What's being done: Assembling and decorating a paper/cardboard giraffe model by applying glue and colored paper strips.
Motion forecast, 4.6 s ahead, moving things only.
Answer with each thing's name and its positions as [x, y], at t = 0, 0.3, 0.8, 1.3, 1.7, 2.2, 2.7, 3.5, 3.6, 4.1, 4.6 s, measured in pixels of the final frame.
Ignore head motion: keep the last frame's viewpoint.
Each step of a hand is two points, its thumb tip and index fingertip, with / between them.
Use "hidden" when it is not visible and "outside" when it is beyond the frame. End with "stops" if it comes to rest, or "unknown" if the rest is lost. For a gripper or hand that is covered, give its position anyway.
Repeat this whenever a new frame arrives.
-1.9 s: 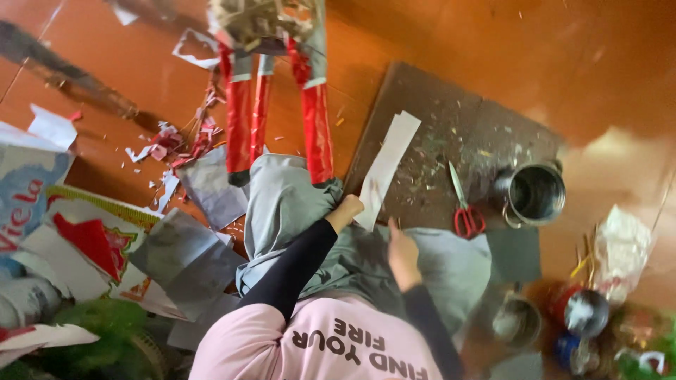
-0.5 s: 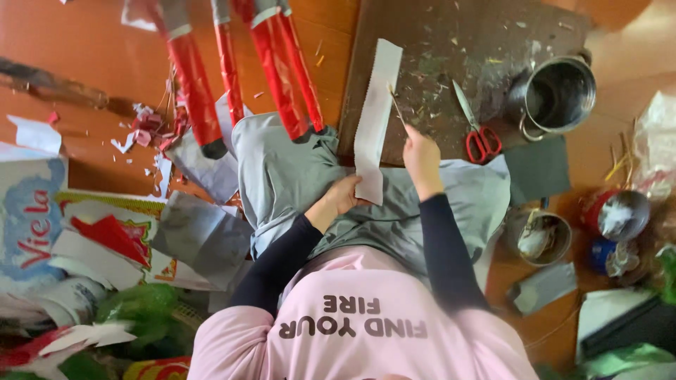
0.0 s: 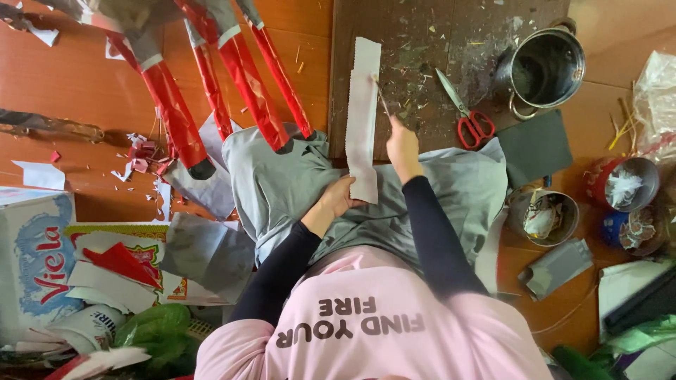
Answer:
long red and white paper strip: [361, 121] [367, 125] [379, 127] [312, 138] [190, 206] [218, 124] [191, 56] [218, 26] [221, 22] [218, 26] outside
thin glue brush: [382, 99] [506, 93] hidden hidden hidden hidden hidden [492, 134] stops
left hand: [354, 176]/[366, 174] [356, 178]/[368, 175] [372, 141]/[372, 117] [317, 163]/[316, 131] [138, 205]/[140, 181] [180, 154]/[192, 142] [115, 94]/[118, 92] [194, 45]/[186, 25] [194, 42]/[191, 15] [200, 40]/[189, 20] [150, 12]/[145, 6]
right hand: [395, 127]/[392, 113] [492, 111]/[486, 106] [398, 163]/[387, 152] [336, 177]/[340, 157] [313, 221]/[307, 217] [240, 96]/[239, 93] outside/[271, 4] outside/[266, 5] outside/[268, 3] outside/[248, 2] outside

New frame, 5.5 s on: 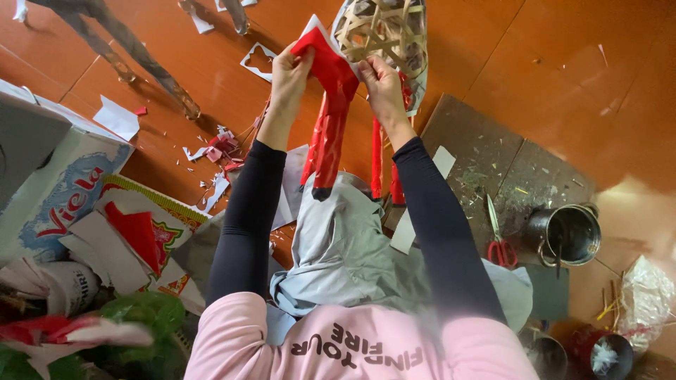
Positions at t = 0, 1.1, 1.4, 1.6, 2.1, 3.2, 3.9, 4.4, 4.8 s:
bamboo giraffe model with red legs: [372, 69] [363, 60] [359, 63] [362, 65] [361, 57] [379, 106] [370, 125] stops
long red and white paper strip: [327, 63] [329, 66] [327, 77] [332, 79] [327, 78] hidden hidden hidden hidden
red and white paper strip: [412, 216] [412, 216] [412, 216] [412, 216] [412, 216] [412, 216] [432, 219] [453, 217] [441, 224]
left hand: [312, 49]/[320, 44] [308, 43]/[317, 44] [313, 44]/[317, 50] [318, 41]/[319, 43] [307, 60]/[311, 36] [330, 205]/[312, 156] [369, 266]/[379, 253] [604, 162]/[621, 112] [424, 234]/[409, 227]
right hand: [357, 60]/[354, 70] [352, 56]/[365, 86] [347, 63]/[359, 91] [349, 60]/[360, 89] [342, 60]/[348, 83] [386, 207]/[398, 177] [408, 246]/[410, 243] [445, 230]/[443, 229] [424, 250]/[423, 243]

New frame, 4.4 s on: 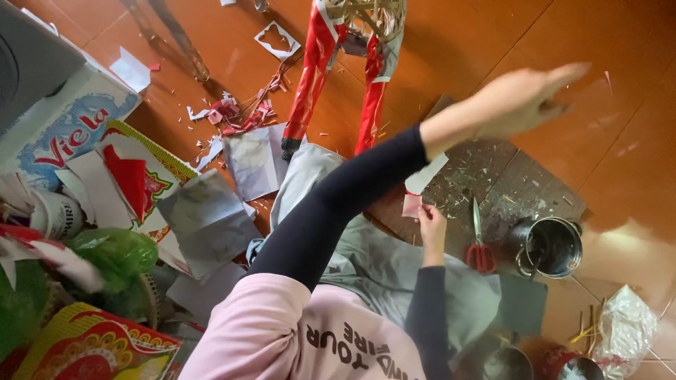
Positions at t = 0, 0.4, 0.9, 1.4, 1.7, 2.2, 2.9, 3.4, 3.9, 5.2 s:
red and white paper strip: [423, 179] [412, 189] [400, 199] [397, 192] [395, 192] [398, 197] [402, 200] [396, 203] [399, 203] [398, 221]
thin glue brush: [539, 262] [539, 262] [532, 257] [523, 264] [507, 289] [482, 240] [449, 175] [411, 242] [410, 257] [532, 265]
left hand: [556, 119]/[573, 71] [399, 209]/[387, 205] [369, 218]/[376, 209] [377, 214]/[371, 206] [373, 214]/[371, 206] [378, 216]/[377, 212] [376, 233]/[379, 229] [376, 226]/[385, 230] [381, 221]/[390, 225] [378, 242]/[388, 245]
right hand: [419, 206]/[417, 206] [397, 225]/[398, 218] [511, 261]/[525, 267] [515, 285]/[524, 279] [510, 289]/[509, 282] [445, 243]/[452, 230] [429, 209]/[430, 201] [395, 294]/[394, 281] [390, 307]/[392, 294] [502, 259]/[505, 252]

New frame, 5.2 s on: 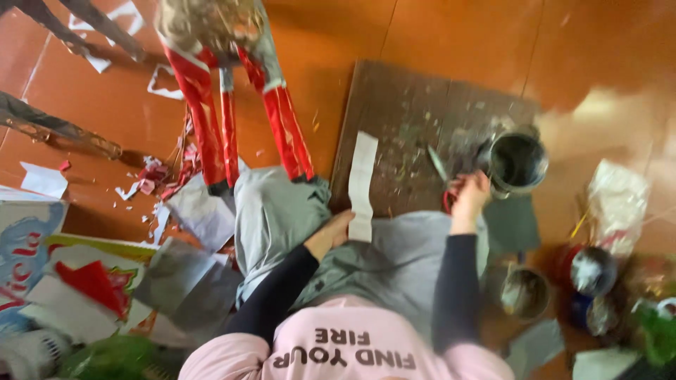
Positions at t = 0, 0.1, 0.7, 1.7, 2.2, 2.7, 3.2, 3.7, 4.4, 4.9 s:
bamboo giraffe model with red legs: [224, 61] [224, 61] [224, 61] [239, 58] [260, 66] [258, 67] [272, 74] stops
red and white paper strip: [362, 185] [360, 181] [401, 157] [410, 171] [363, 157] [347, 148] [331, 122] [318, 110] [288, 91] [289, 96]
thin glue brush: [490, 169] [509, 157] [518, 198] stops
left hand: [355, 212]/[366, 210] [356, 207]/[365, 205] [391, 160]/[402, 155] [308, 169]/[290, 136] [308, 181]/[295, 143] [312, 184]/[297, 149] [282, 150]/[318, 155] [265, 98]/[299, 89] [295, 99]/[310, 98] [277, 97]/[288, 81]
right hand: [469, 173]/[470, 165] [492, 169]/[490, 164] [413, 182]/[411, 176] [420, 174]/[418, 162] [383, 158]/[379, 148] [366, 146]/[361, 139] [342, 118]/[337, 108] [349, 113]/[340, 103] [295, 81]/[291, 87] [298, 112]/[298, 102]

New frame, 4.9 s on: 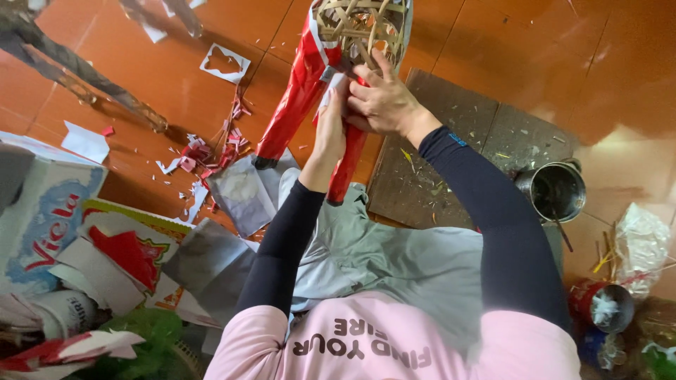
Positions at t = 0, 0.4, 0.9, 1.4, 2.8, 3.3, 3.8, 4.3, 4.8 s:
bamboo giraffe model with red legs: [346, 69] [346, 69] [346, 69] [346, 69] [346, 69] [325, 62] [291, 124] stops
red and white paper strip: [343, 90] [346, 86] [376, 81] [368, 82] hidden hidden hidden hidden hidden
left hand: [332, 89]/[343, 75] [349, 89]/[350, 75] [359, 110]/[380, 76] [374, 103]/[341, 66] [292, 111]/[259, 77] [298, 155]/[280, 127] [273, 159]/[246, 130] [219, 212]/[220, 217] [359, 233]/[353, 232]
right hand: [351, 107]/[352, 98] [384, 86]/[376, 86] [393, 85]/[390, 81] [382, 75]/[377, 76] [354, 144]/[358, 124] [354, 170]/[368, 126] [361, 177]/[374, 142] [400, 203]/[399, 202] [390, 220]/[388, 208]

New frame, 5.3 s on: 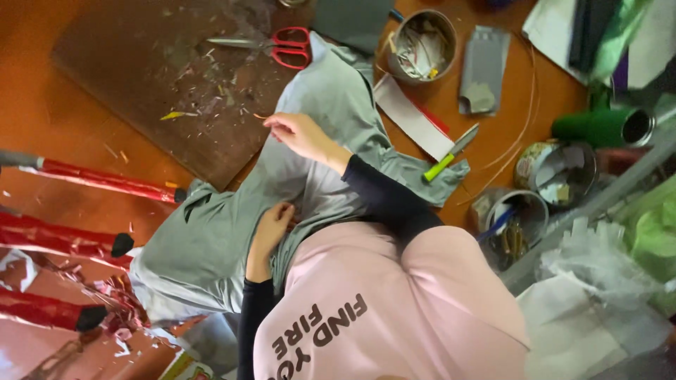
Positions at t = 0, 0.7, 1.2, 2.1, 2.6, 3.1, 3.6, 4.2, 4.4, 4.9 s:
serrated red and white paper strip: [412, 116] [420, 128] [417, 102] [193, 191] [140, 211] [146, 228] [162, 218] [128, 231] [122, 235] [110, 248]
red-handled scissors: [268, 45] [268, 45] [268, 45] [268, 45] outside outside [229, 47] [218, 156] [214, 172] [212, 200]
left hand: [293, 208]/[297, 209] [291, 202]/[298, 204] [283, 197]/[291, 193] [191, 171]/[184, 145] [149, 188]/[139, 160] [148, 200]/[133, 171] [164, 185]/[157, 169] [155, 204]/[108, 189] [149, 210]/[102, 195] [139, 222]/[89, 209]
right hand: [277, 129]/[269, 123] [383, 97]/[395, 99] [410, 104]/[413, 106] [251, 119]/[240, 120] [282, 10]/outside [261, 16]/outside [244, 67]/[231, 57] [242, 164]/[229, 164] [239, 186]/[230, 177] [234, 221]/[225, 204]

